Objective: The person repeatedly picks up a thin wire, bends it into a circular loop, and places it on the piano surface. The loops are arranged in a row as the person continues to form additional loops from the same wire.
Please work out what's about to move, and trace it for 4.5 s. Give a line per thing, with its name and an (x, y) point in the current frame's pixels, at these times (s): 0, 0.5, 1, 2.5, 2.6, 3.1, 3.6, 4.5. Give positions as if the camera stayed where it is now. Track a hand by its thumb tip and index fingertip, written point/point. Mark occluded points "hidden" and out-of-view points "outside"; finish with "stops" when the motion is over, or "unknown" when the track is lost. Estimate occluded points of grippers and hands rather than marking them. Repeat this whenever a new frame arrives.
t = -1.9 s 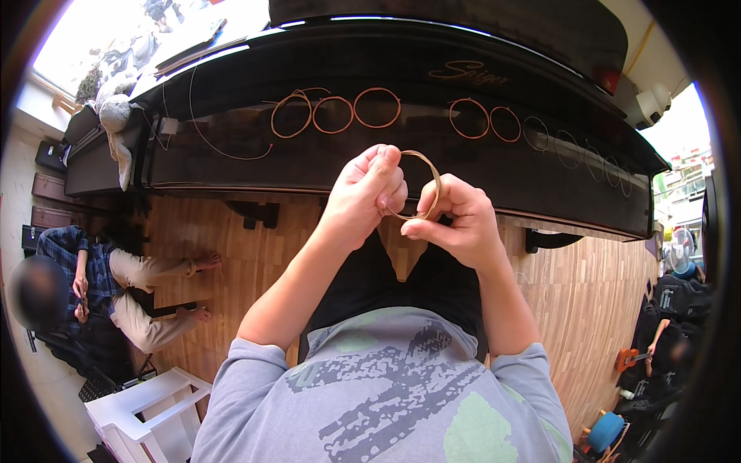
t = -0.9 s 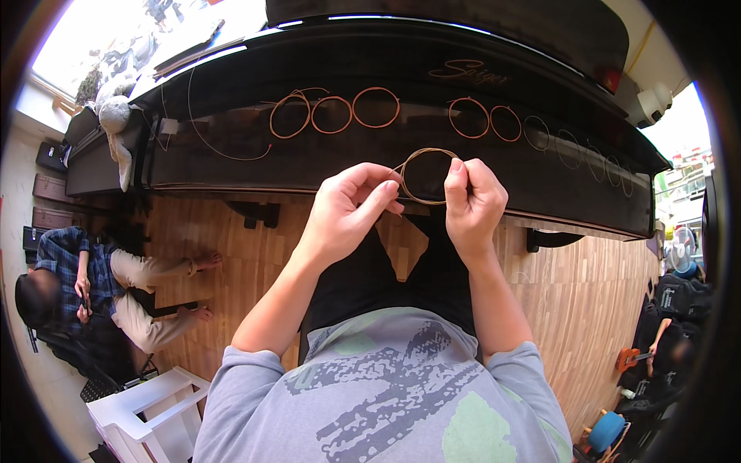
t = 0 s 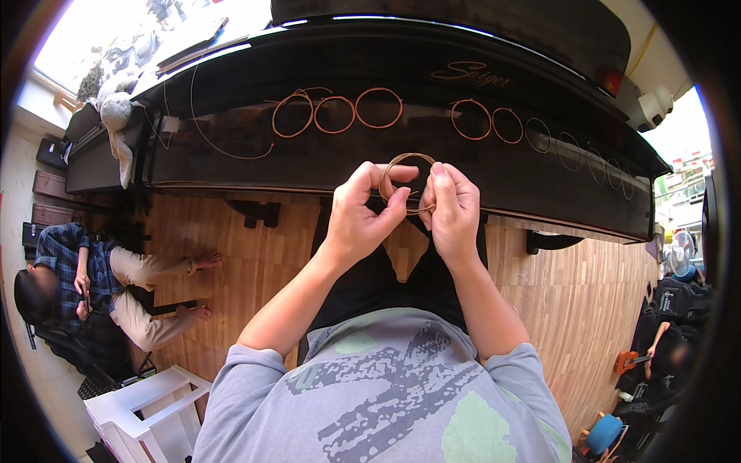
brass-colored wire coil: (410, 183) (408, 184) (395, 177) (327, 182) (324, 182) (240, 124) (255, 116) (244, 145)
left hand: (404, 192)/(387, 195) (398, 217)/(391, 206) (371, 196)/(377, 196) (280, 175)/(305, 147) (282, 170)/(304, 148) (227, 109)/(229, 104) (246, 97)/(233, 93) (251, 107)/(245, 98)
right hand: (440, 164)/(436, 199) (430, 163)/(428, 196) (408, 200)/(415, 185) (344, 177)/(354, 160) (346, 173)/(358, 156) (412, 175)/(399, 167) (394, 185)/(382, 175) (353, 225)/(344, 219)

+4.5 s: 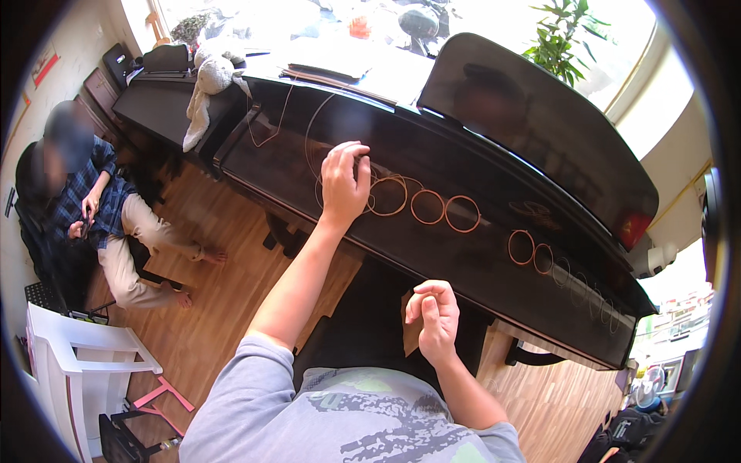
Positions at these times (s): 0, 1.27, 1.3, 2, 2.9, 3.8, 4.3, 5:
brass-colored wire coil: (345, 189) (337, 170) (338, 170) (351, 142) (474, 343) (493, 294) (496, 284) (476, 268)
left hand: (366, 160)/(365, 150) (343, 159)/(344, 150) (344, 156)/(346, 146) (305, 117)/(311, 102) (474, 321)/(480, 310) (470, 269)/(468, 284) (482, 256)/(486, 270) (468, 220)/(475, 238)
right hand: (427, 299)/(418, 291) (396, 210)/(399, 201) (396, 210)/(399, 199) (413, 214)/(410, 195) (507, 338)/(486, 340) (555, 310)/(540, 312) (487, 297)/(491, 290) (519, 310)/(512, 311)

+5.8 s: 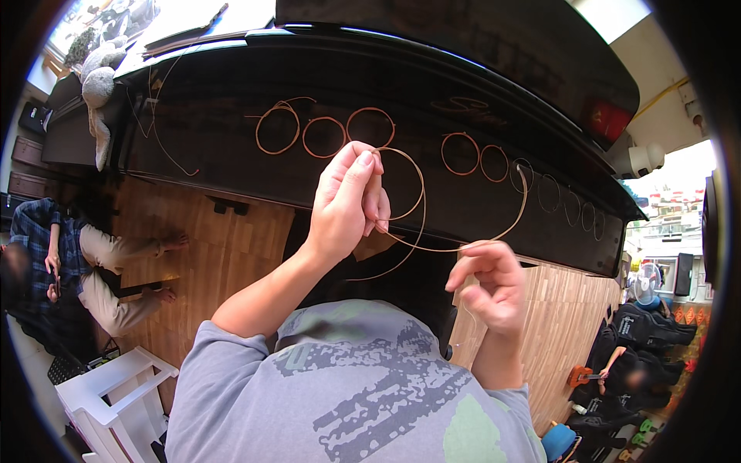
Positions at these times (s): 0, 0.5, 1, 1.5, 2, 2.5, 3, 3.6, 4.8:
brass-colored wire coil: (405, 203) (420, 221) (427, 220) (430, 224) (442, 244) (434, 227) (442, 220) (452, 220) (424, 214)
left hand: (364, 152)/(378, 171) (394, 184)/(405, 199) (424, 212)/(434, 203) (356, 153)/(367, 154) (419, 230)/(422, 188) (431, 191)/(438, 197) (395, 187)/(407, 194) (429, 231)/(454, 230) (417, 178)/(408, 179)
right hand: (461, 292)/(465, 253) (469, 202)/(461, 187) (444, 207)/(442, 181) (447, 208)/(446, 192) (453, 215)/(446, 194) (461, 209)/(448, 207) (480, 197)/(459, 192) (477, 191)/(474, 179) (462, 235)/(450, 241)

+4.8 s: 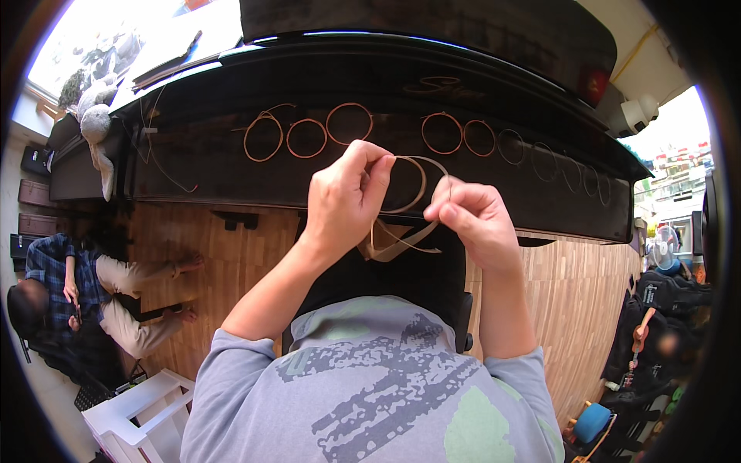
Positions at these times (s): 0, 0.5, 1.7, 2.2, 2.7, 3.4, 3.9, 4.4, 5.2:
brass-colored wire coil: (403, 194) (419, 196) (418, 219) (410, 196) (421, 194) (420, 195) (401, 191) (427, 206) (404, 199)
left hand: (392, 161)/(385, 164) (401, 171)/(402, 178) (414, 206)/(411, 159) (408, 159)/(410, 167) (410, 180)/(407, 150) (407, 182)/(418, 175) (382, 158)/(396, 157) (405, 176)/(422, 179) (380, 168)/(393, 165)
right hand: (443, 209)/(432, 217) (435, 187)/(439, 184) (442, 196)/(441, 198) (430, 203)/(436, 190) (449, 181)/(450, 179) (445, 183)/(444, 186) (434, 213)/(427, 206) (436, 192)/(447, 188) (433, 229)/(426, 207)

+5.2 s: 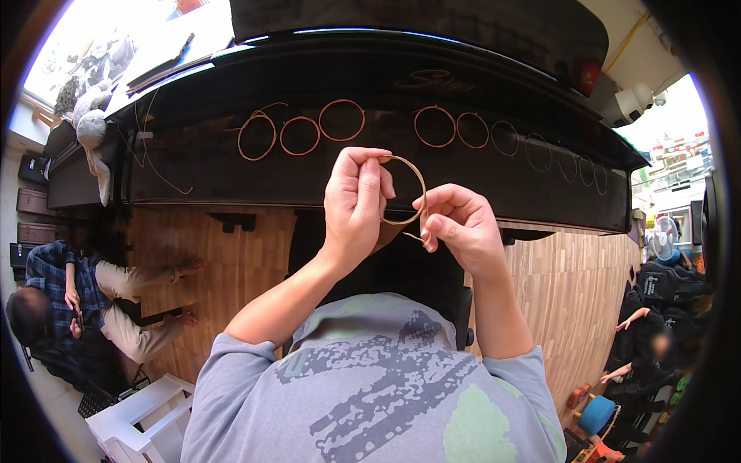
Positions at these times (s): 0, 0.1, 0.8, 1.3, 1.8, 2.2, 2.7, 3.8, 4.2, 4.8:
brass-colored wire coil: (398, 192) (394, 188) (426, 192) (419, 185) (411, 200) (418, 204) (439, 192) (428, 176) (428, 194) (419, 189)
left hand: (373, 162)/(386, 159) (367, 157)/(379, 154) (393, 177)/(406, 171) (386, 164)/(400, 161) (389, 173)/(399, 170) (397, 176)/(404, 171) (406, 188)/(414, 181) (395, 181)/(400, 171) (405, 205)/(410, 194) (402, 208)/(401, 205)
right hand: (428, 221)/(421, 200) (428, 232)/(417, 203) (433, 191)/(445, 191) (428, 210)/(436, 184) (439, 225)/(434, 189) (429, 249)/(427, 222) (447, 204)/(459, 205) (447, 190)/(441, 182) stops

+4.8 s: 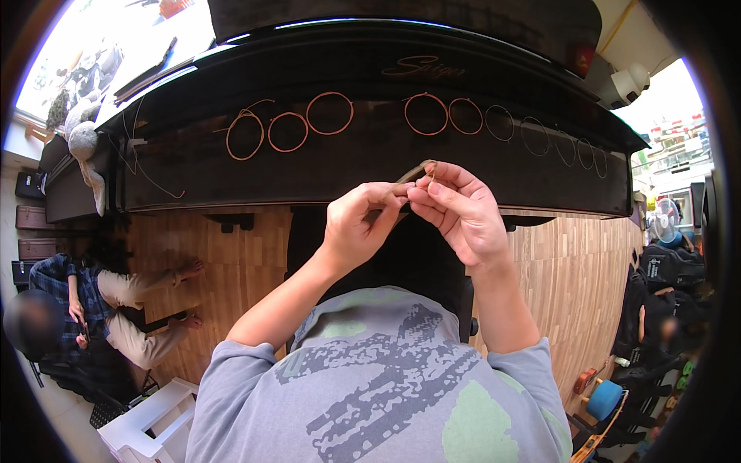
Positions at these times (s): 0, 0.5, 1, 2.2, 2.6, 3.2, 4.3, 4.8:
brass-colored wire coil: (411, 179) (399, 184) (398, 193) (350, 233) (333, 224) (326, 245) (205, 174) (202, 147)
left hand: (395, 200)/(394, 197) (405, 198)/(400, 187) (402, 197)/(397, 185) (373, 241)/(370, 191) (342, 224)/(338, 187) (332, 251)/(334, 219) (234, 168)/(198, 148) (223, 137)/(194, 129)
right hand: (438, 180)/(430, 167) (423, 190)/(421, 178) (418, 199)/(418, 191) (376, 223)/(371, 217) (350, 213)/(343, 205) (348, 243)/(357, 244) (296, 152)/(283, 172) (327, 155)/(304, 180)

